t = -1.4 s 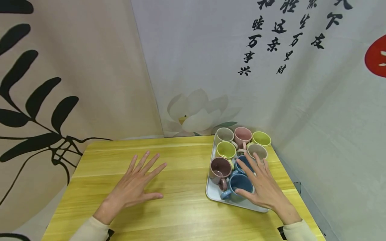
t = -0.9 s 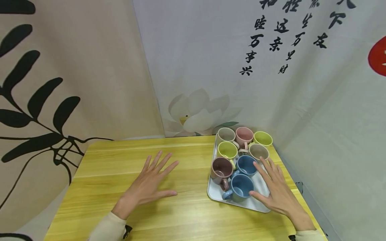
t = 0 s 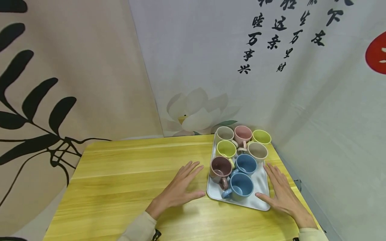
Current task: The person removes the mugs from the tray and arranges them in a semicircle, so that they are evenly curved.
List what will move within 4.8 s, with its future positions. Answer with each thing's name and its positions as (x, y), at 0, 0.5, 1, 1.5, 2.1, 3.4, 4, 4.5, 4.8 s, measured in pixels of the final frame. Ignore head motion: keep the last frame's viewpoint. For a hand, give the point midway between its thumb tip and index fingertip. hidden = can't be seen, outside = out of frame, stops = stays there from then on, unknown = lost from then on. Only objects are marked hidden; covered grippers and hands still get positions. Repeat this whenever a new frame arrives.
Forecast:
left hand: (200, 179) (211, 182) (212, 183) (218, 186) (221, 184) (217, 185) (214, 182) (211, 181) (206, 180)
right hand: (257, 179) (258, 183) (259, 187) stops

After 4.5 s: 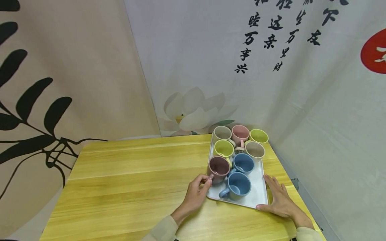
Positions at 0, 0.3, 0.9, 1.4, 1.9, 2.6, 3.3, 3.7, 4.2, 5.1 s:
dark mauve mug: (218, 169) (216, 168) (181, 163) (140, 167) (107, 169) (84, 178) (74, 185) (74, 185) (69, 189) (68, 190)
left hand: (208, 181) (204, 180) (171, 176) (133, 180) (104, 181) (88, 187) (79, 195) (78, 198) (76, 199) (75, 196)

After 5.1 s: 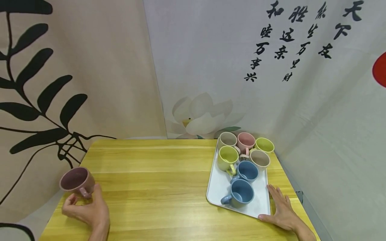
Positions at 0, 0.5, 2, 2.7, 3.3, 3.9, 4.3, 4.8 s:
left hand: (82, 189) (98, 173) (221, 194) (225, 198) (226, 197) stops

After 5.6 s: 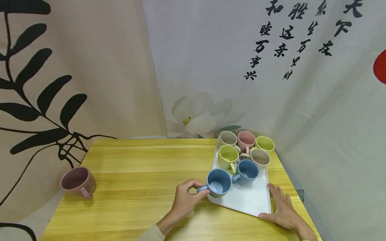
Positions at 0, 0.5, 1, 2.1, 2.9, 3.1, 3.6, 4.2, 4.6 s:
blue mug: (219, 183) (192, 172) (165, 165) (115, 164) (107, 164) (106, 164) (101, 164) stops
left hand: (204, 190) (180, 181) (154, 174) (111, 172) (106, 171) (105, 171) (101, 171) stops

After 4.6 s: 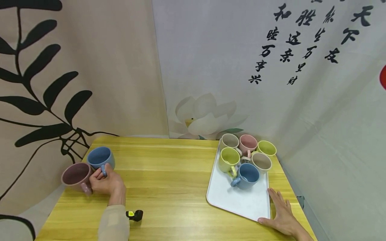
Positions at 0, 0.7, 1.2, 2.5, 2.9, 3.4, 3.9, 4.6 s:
left hand: (101, 166) (106, 170) (119, 167) (206, 167) (220, 173) (230, 174) (231, 172) (227, 172)

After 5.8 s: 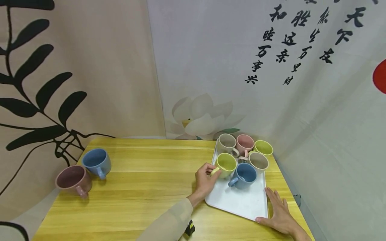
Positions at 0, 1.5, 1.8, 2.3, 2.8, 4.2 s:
yellow-green mug: (226, 165) (181, 153) (166, 152) (143, 153) (129, 154) (120, 155)
left hand: (215, 170) (170, 160) (156, 159) (135, 161) (121, 162) (116, 163)

